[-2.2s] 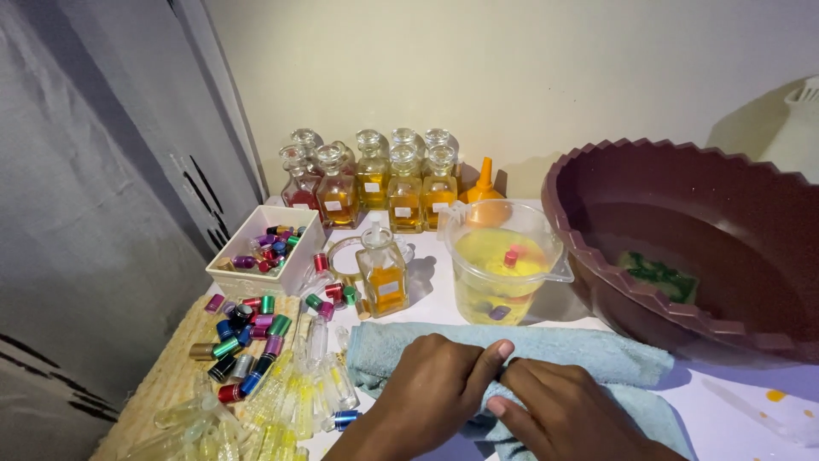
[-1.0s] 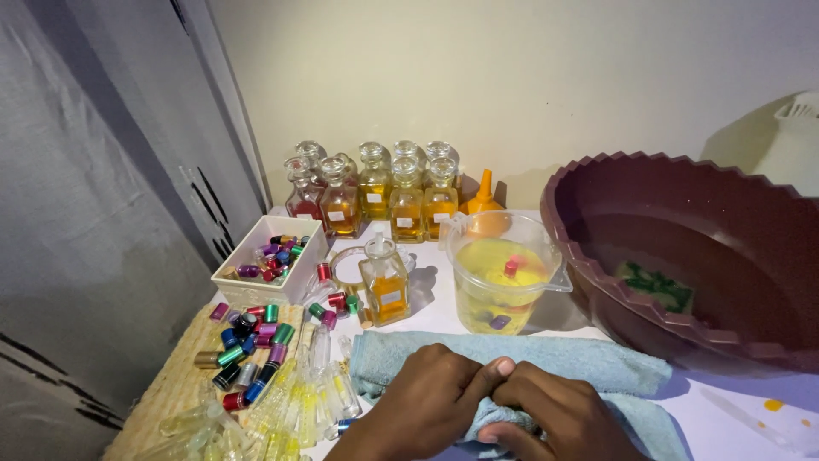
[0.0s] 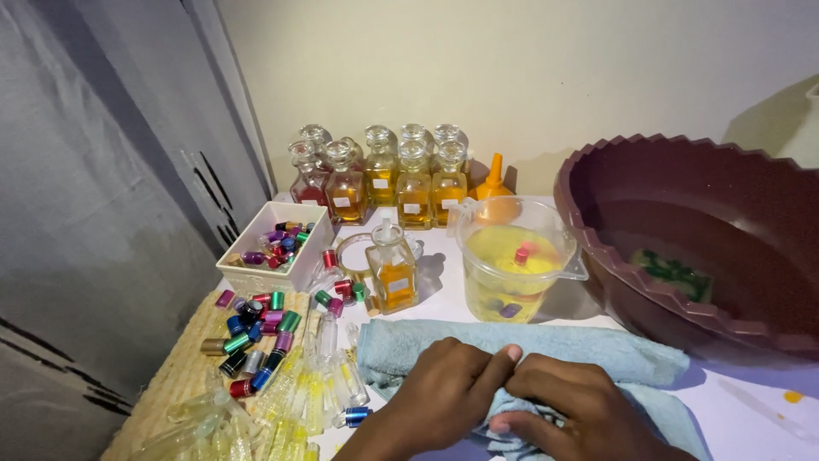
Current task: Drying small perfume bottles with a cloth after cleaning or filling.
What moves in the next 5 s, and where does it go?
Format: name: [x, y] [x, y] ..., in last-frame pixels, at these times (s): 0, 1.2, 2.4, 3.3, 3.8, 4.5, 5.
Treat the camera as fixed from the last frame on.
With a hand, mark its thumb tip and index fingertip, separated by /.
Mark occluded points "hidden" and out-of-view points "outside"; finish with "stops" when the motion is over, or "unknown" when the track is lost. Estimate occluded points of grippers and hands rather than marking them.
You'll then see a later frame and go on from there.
left hand: [518, 349]/[471, 400] [514, 339]/[473, 391] [498, 330]/[484, 377] [504, 332]/[471, 382] [500, 314]/[459, 375] [491, 328]/[462, 378] [494, 333]/[462, 387]
right hand: [496, 423]/[503, 402] [489, 418]/[504, 399] [495, 399]/[500, 385] [501, 368]/[533, 401] [495, 362]/[491, 370] [493, 369]/[490, 396] [499, 360]/[528, 398]

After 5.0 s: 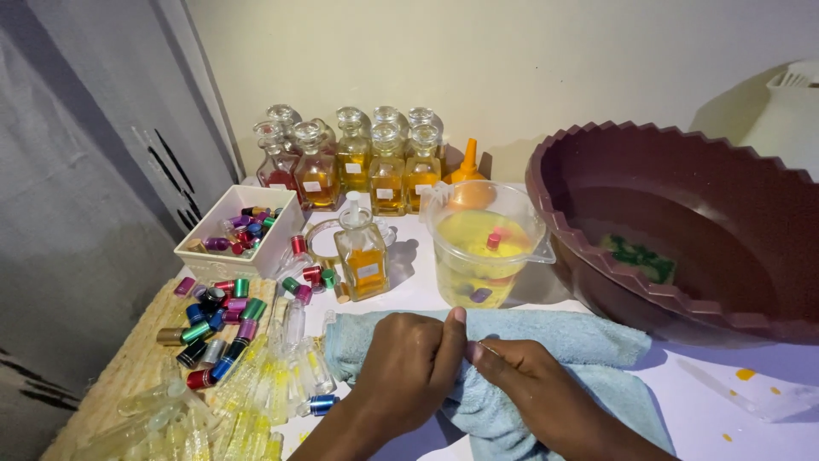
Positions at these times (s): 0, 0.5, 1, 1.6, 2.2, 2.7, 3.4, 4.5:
small clear glass perfume vial: hidden [474, 318] [443, 316] [480, 354] hidden hidden [435, 358] hidden
left hand: [463, 318]/[431, 373] [486, 335]/[479, 331] [442, 308]/[466, 323] [479, 357]/[451, 380] [490, 366]/[492, 392] [465, 369]/[427, 384] [436, 367]/[468, 373] [448, 369]/[461, 371]
right hand: [469, 345]/[496, 383] [477, 350]/[489, 347] [471, 384]/[498, 351] [523, 383]/[473, 336] [505, 388]/[473, 352] [532, 391]/[458, 354] [490, 351]/[537, 304] [489, 341]/[520, 375]

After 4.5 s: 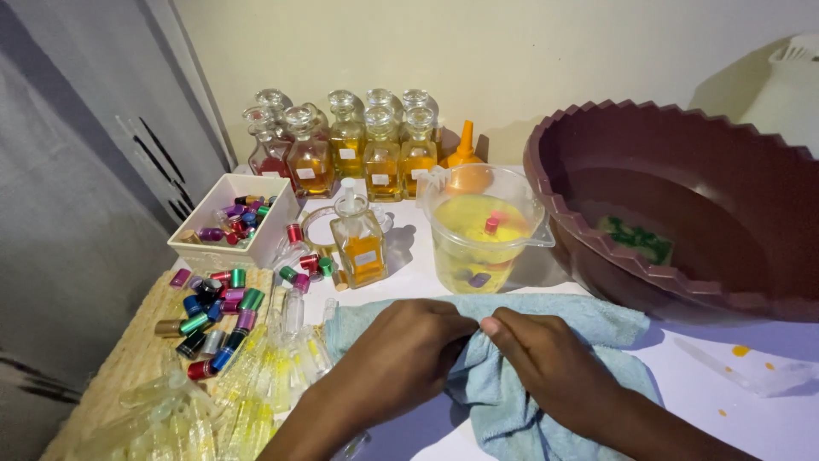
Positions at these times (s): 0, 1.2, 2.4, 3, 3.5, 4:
light blue drying cloth: [518, 400] [519, 401] [531, 416] [537, 421] [541, 423] [536, 413]
left hand: [448, 352]/[461, 354] [443, 334]/[454, 336] [466, 338]/[451, 344] [468, 346]/[468, 333] [470, 341]/[455, 361] [472, 326]/[470, 327]
right hand: [489, 323]/[519, 357] [486, 310]/[515, 344] [479, 345]/[473, 324] [477, 334]/[489, 345] [485, 349]/[483, 333] [477, 325]/[506, 348]

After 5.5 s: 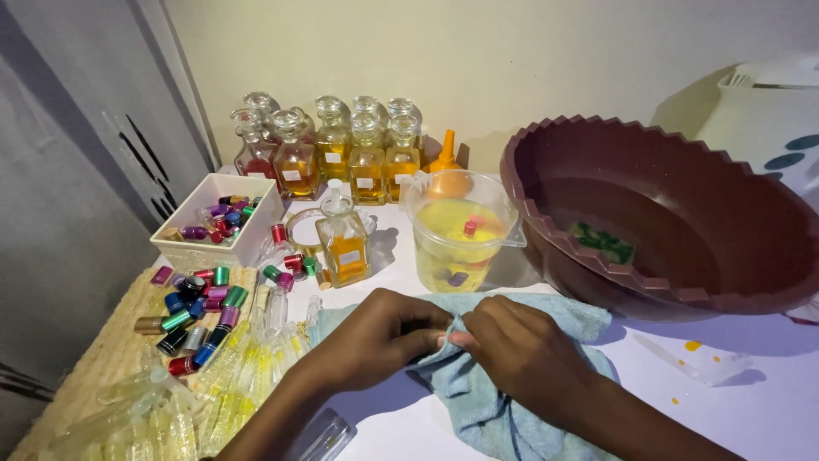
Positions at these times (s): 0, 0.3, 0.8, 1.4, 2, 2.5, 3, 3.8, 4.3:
light blue drying cloth: [505, 403] [505, 401] [505, 403] [501, 401] [502, 399] [501, 389] [498, 391] [488, 390] [493, 399]
small clear glass perfume vial: hidden hidden [433, 320] [425, 321] [427, 321] [432, 322] [422, 316] [427, 279] hidden
left hand: [454, 335]/[458, 343] [435, 325]/[454, 317] [446, 331]/[443, 324] [431, 329]/[448, 326] [432, 327]/[449, 322] [425, 331]/[455, 321] [432, 325]/[449, 314] [437, 288]/[440, 275] [451, 312]/[454, 311]
right hand: [457, 337]/[478, 342] [463, 308]/[487, 343] [458, 327]/[467, 331] [453, 328]/[474, 350] [457, 323]/[490, 349] [462, 315]/[487, 351] [464, 302]/[474, 335] [451, 331]/[449, 301] [449, 333]/[449, 331]

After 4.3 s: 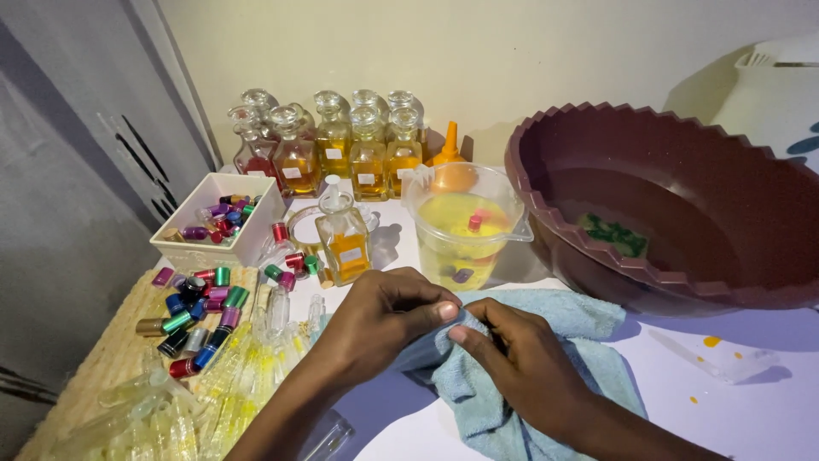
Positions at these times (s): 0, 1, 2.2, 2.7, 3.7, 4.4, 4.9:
light blue drying cloth: [502, 400] [500, 394] [506, 402] [512, 404] [518, 418] [507, 412] [514, 415]
small clear glass perfume vial: hidden hidden [431, 337] [418, 339] hidden [414, 305] [420, 306]
left hand: [457, 310]/[461, 308] [448, 289]/[452, 307] [456, 299]/[424, 338] [443, 295]/[380, 322] [458, 299]/[416, 340] [412, 260]/[383, 319] [457, 291]/[392, 320]
right hand: [456, 330]/[455, 329] [459, 325]/[501, 356] [480, 360]/[487, 370] [447, 367]/[470, 343] [451, 369]/[465, 353] [474, 332]/[483, 328] [521, 400]/[521, 371]

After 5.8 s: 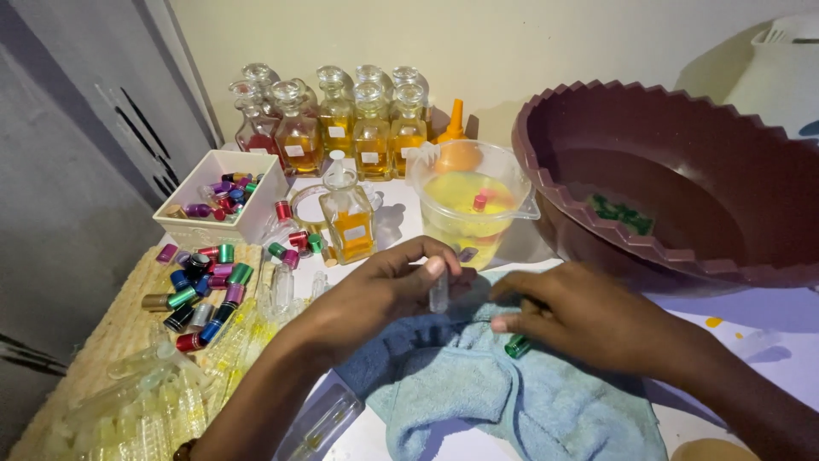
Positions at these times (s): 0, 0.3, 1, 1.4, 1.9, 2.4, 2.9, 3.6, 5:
small clear glass perfume vial: [439, 289] [461, 300] [533, 363] [662, 386] [719, 374] [722, 371] [745, 375] [715, 392] [664, 430]
left hand: [446, 264]/[457, 277] [471, 275]/[484, 282] [477, 292]/[468, 308] [488, 303]/[464, 318] [490, 309]/[470, 325] [492, 315]/[472, 331] [491, 316]/[470, 334] [513, 368]/[500, 374] outside/[587, 454]
right hand: [493, 326]/[494, 310] [466, 325]/[457, 308] [521, 380]/[519, 366] [651, 396]/[647, 365] [721, 386]/[710, 367] [726, 374]/[709, 373] [754, 355]/[729, 372] [700, 405]/[706, 415] [653, 445]/[644, 425]

